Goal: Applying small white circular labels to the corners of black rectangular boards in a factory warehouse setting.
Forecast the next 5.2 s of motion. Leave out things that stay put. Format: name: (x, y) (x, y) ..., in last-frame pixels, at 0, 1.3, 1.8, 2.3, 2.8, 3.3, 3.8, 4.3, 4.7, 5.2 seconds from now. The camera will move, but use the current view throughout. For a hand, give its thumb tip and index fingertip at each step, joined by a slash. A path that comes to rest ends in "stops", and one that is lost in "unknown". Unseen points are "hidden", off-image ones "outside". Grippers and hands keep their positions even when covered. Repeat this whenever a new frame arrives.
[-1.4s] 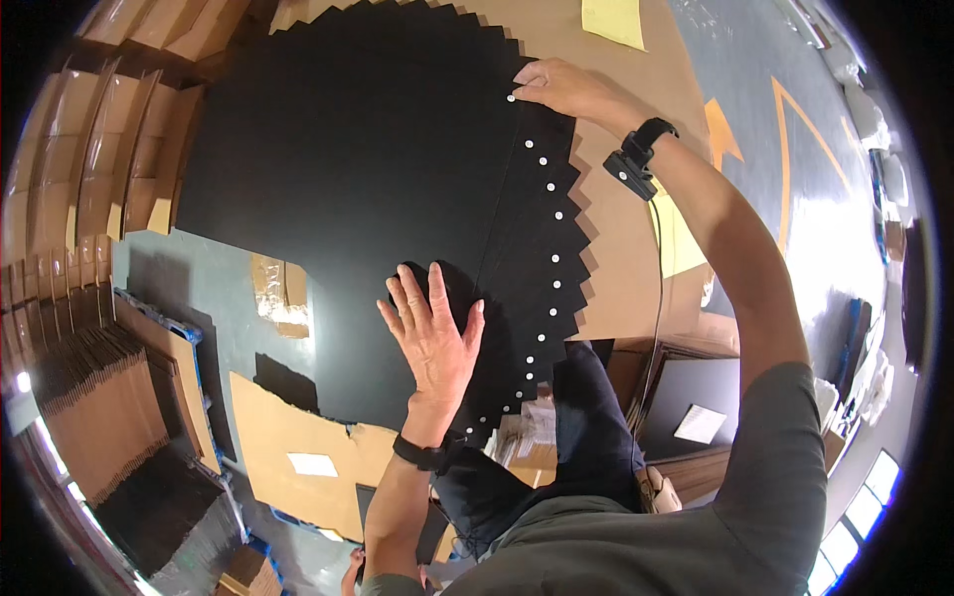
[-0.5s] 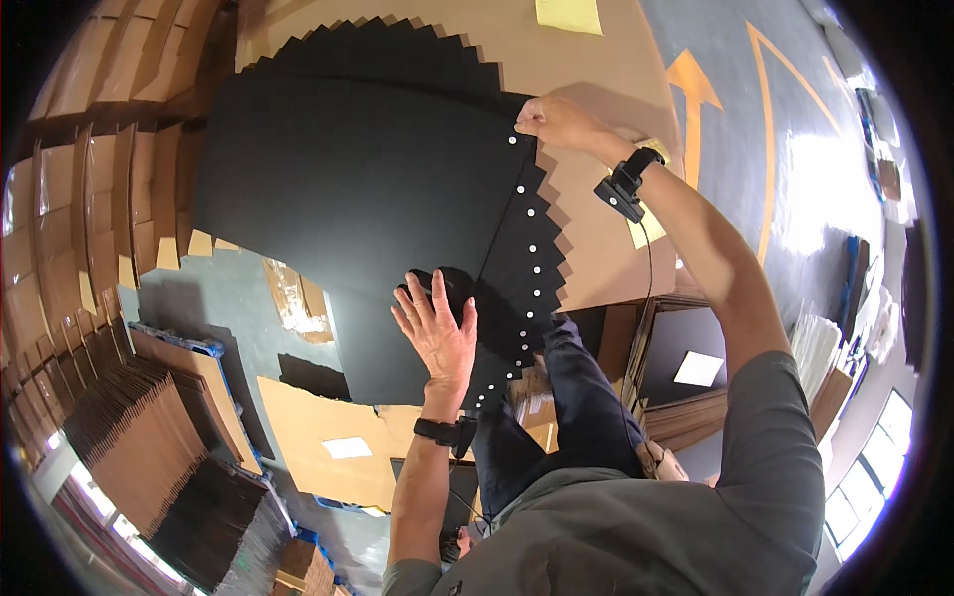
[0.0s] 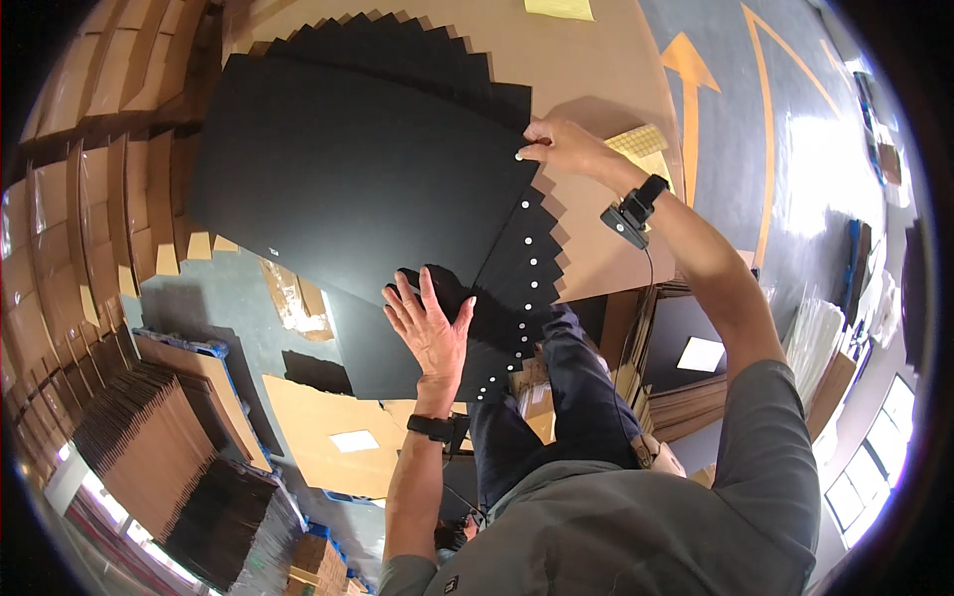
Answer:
bunch of black rectangular boards: (365, 176) (369, 180) (363, 161) (368, 255) (386, 353) (280, 404) (224, 416) (191, 408) (187, 419) (215, 433)
left hand: (471, 299)/(423, 271) (402, 297)/(392, 299) (387, 295)/(385, 281) (203, 341)/(222, 310) (304, 428)/(324, 412) (276, 469)/(293, 454) (277, 497)/(286, 481) (238, 490)/(250, 478) (225, 496)/(236, 486) (240, 489)/(247, 482)
right hand: (521, 156)/(529, 143) (556, 137)/(552, 135) (505, 196)/(518, 150) (760, 334)/(754, 272) (578, 328)/(588, 291) (228, 394)/(265, 347) (129, 375)/(130, 346) (116, 356)/(121, 339) (123, 367)/(127, 353) (167, 390)/(170, 379)

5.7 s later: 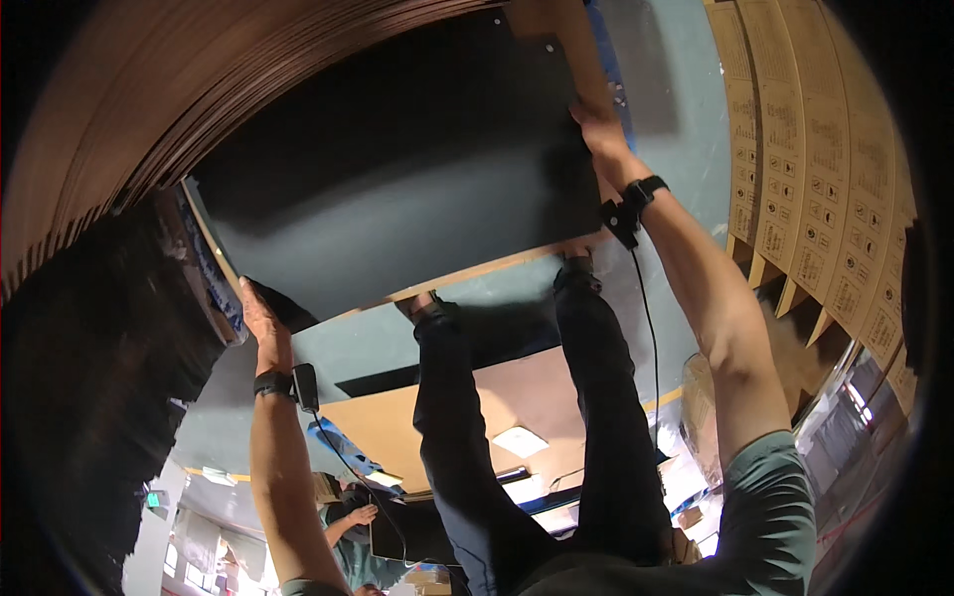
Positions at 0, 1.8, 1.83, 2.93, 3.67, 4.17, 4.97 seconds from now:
bunch of black rectangular boards: (400, 182) (413, 143) stops
bunch of black rectangular boards: (789, 426) (789, 426) (789, 426) (789, 426) (789, 426) (789, 426) (764, 424)
left hand: (239, 285)/(254, 281) (315, 261)/(338, 245) (322, 268)/(343, 252) (749, 288)/(730, 279) (759, 312)/(751, 307) (757, 439)/(758, 431) (713, 475)/(730, 468)
right hand: (569, 101)/(576, 93) (548, 175)/(532, 193) (548, 182)/(535, 195) (664, 451)/(649, 441) (705, 483)/(702, 470) (726, 509)/(722, 505) (739, 459)/(738, 455)

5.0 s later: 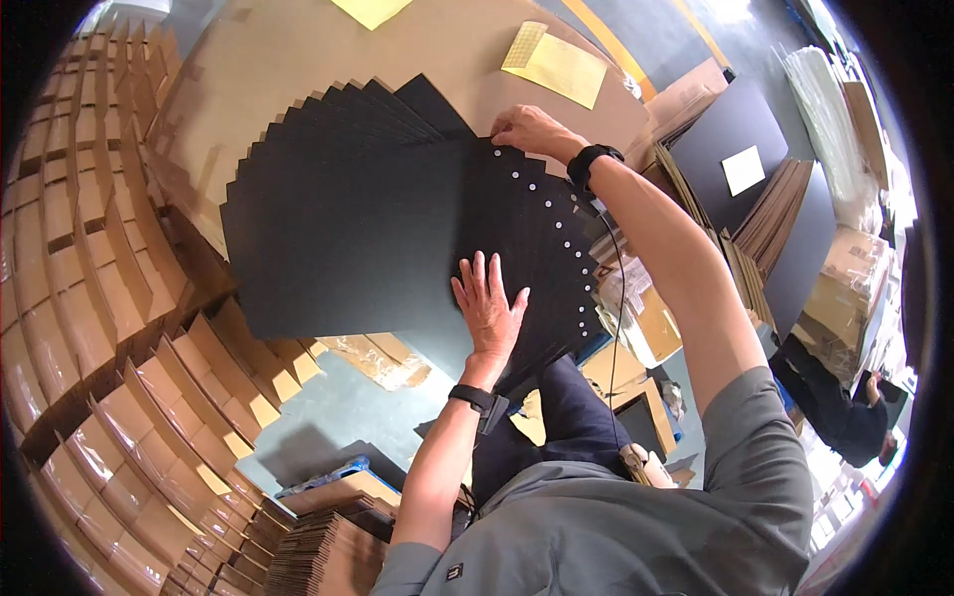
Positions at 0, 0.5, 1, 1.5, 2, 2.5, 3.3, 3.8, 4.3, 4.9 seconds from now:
bunch of black rectangular boards: (365, 238) (375, 232) (394, 235) (405, 238) (410, 230) (405, 234) (377, 379) (385, 458) (363, 506) (344, 528)
left hand: (525, 292)/(495, 257) (526, 295)/(503, 259) (533, 309)/(515, 270) (495, 317)/(453, 299) (419, 324)/(426, 329) (429, 322)/(438, 328) (282, 403)/(295, 378) (397, 518)/(406, 498) (425, 551)/(424, 533) (422, 561)/(428, 547)
right hand: (497, 140)/(496, 133) (516, 150)/(513, 145) (537, 170)/(534, 161) (548, 178)/(550, 172) (559, 168)/(557, 172) (565, 190)/(557, 174) (605, 405)/(619, 324) (444, 334)/(434, 291) (263, 460)/(255, 417) (242, 497)/(243, 480)

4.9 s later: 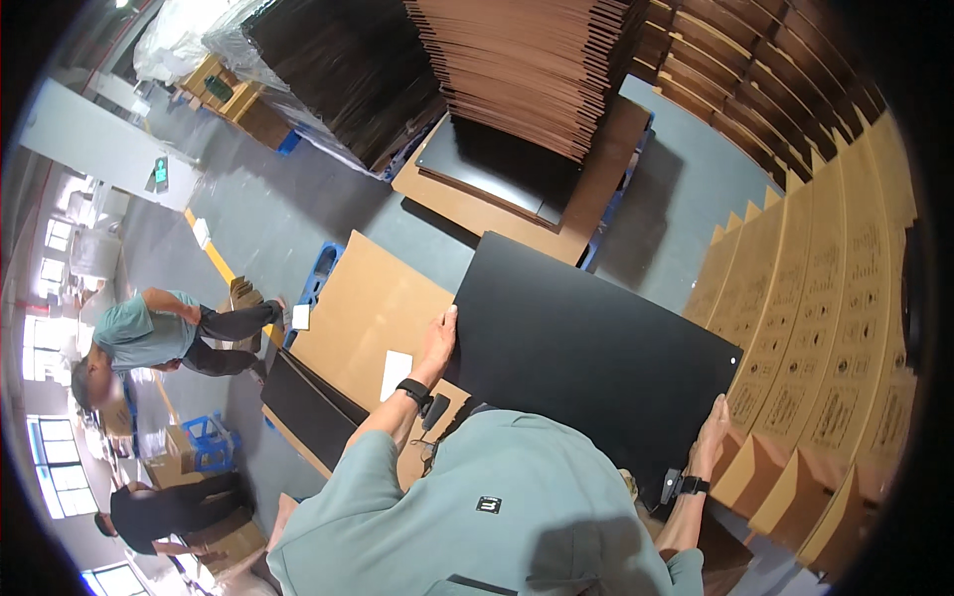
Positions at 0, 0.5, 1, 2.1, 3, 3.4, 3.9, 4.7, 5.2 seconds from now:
bunch of black rectangular boards: (584, 358) (599, 266) (566, 212) (512, 184) stops
left hand: (451, 309)/(452, 319) (449, 263)/(448, 275) (431, 193)/(434, 209) (426, 157)/(426, 164) (430, 161)/(419, 163) (454, 251)/(454, 252) (457, 206)/(451, 213) (467, 191)/(470, 199) (473, 190)/(474, 196)
right hand: (723, 397)/(718, 397) (719, 274)/(713, 280) (677, 239)/(673, 246) (576, 208)/(576, 214) (569, 217)/(573, 220) (527, 342)/(527, 347) (544, 293)/(544, 297) (541, 238)/(540, 245) (532, 234)/(532, 241)

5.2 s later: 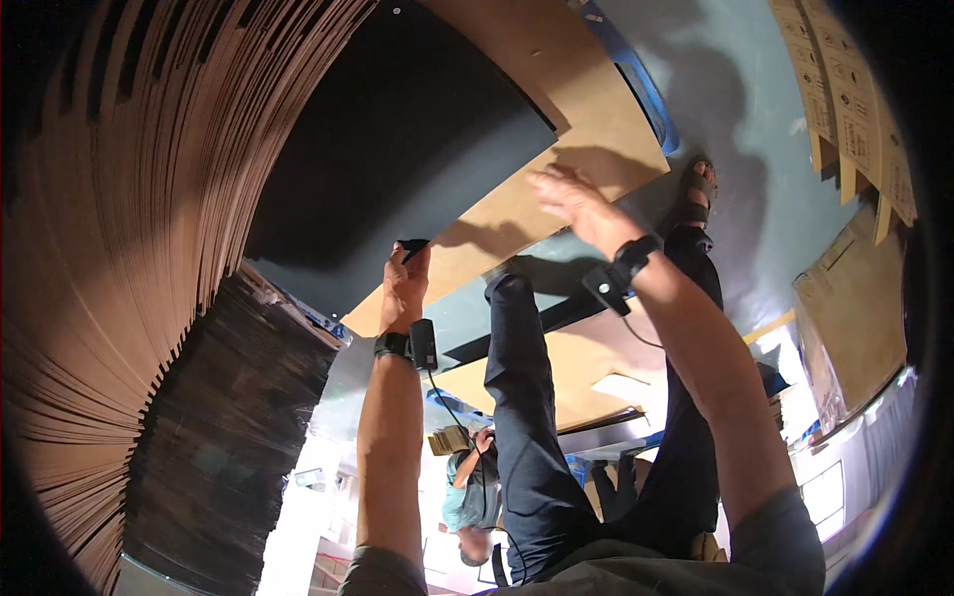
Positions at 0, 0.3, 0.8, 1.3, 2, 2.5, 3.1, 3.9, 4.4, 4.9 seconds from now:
bunch of black rectangular boards: (391, 156) (391, 157) (353, 196) stops
left hand: (392, 246)/(401, 235) (398, 250)/(415, 243) (613, 341)/(608, 323) (792, 244)/(770, 236) (856, 229)/(841, 202) (854, 350)/(848, 332) (817, 427)/(824, 422) (804, 422)/(818, 422) stops
right hand: (538, 172)/(540, 162) (526, 174)/(527, 170) (749, 316)/(745, 304) (777, 381)/(764, 377) (750, 426)/(744, 417) (767, 452)/(763, 442) (803, 450)/(799, 446) (818, 413)/(817, 409) (813, 414)/(812, 410) (805, 419)/(804, 413)

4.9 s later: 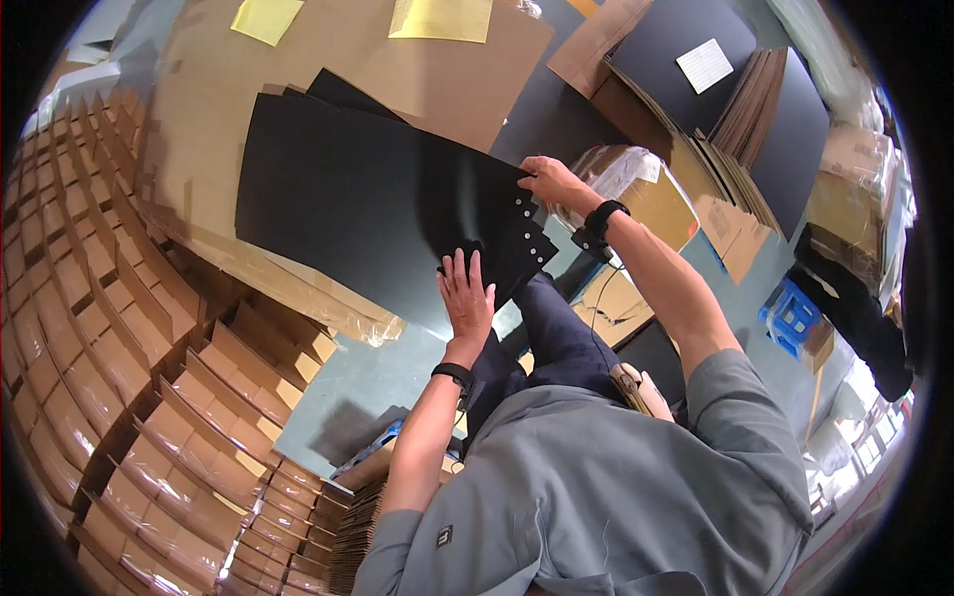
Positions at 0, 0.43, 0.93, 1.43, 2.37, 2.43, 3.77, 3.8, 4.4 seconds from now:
bunch of black rectangular boards: (380, 201) (380, 200) (382, 200) (361, 221) (393, 442) (388, 449) (386, 513) (386, 512) (403, 515)
left hand: (493, 288)/(477, 254) (423, 295)/(387, 299) (406, 286)/(412, 276) (308, 287)/(332, 263) (431, 498)/(432, 480) (442, 504)/(440, 487) (470, 527)/(473, 512) (470, 527)/(473, 512) (480, 527)/(484, 514)
right hand: (519, 183)/(522, 172) (519, 169)/(523, 168) (510, 176)/(507, 184) (456, 306)/(457, 275) (352, 378)/(334, 340) (337, 398)/(321, 355) (311, 505)/(309, 494) (311, 505)/(310, 494) (333, 508)/(331, 499)

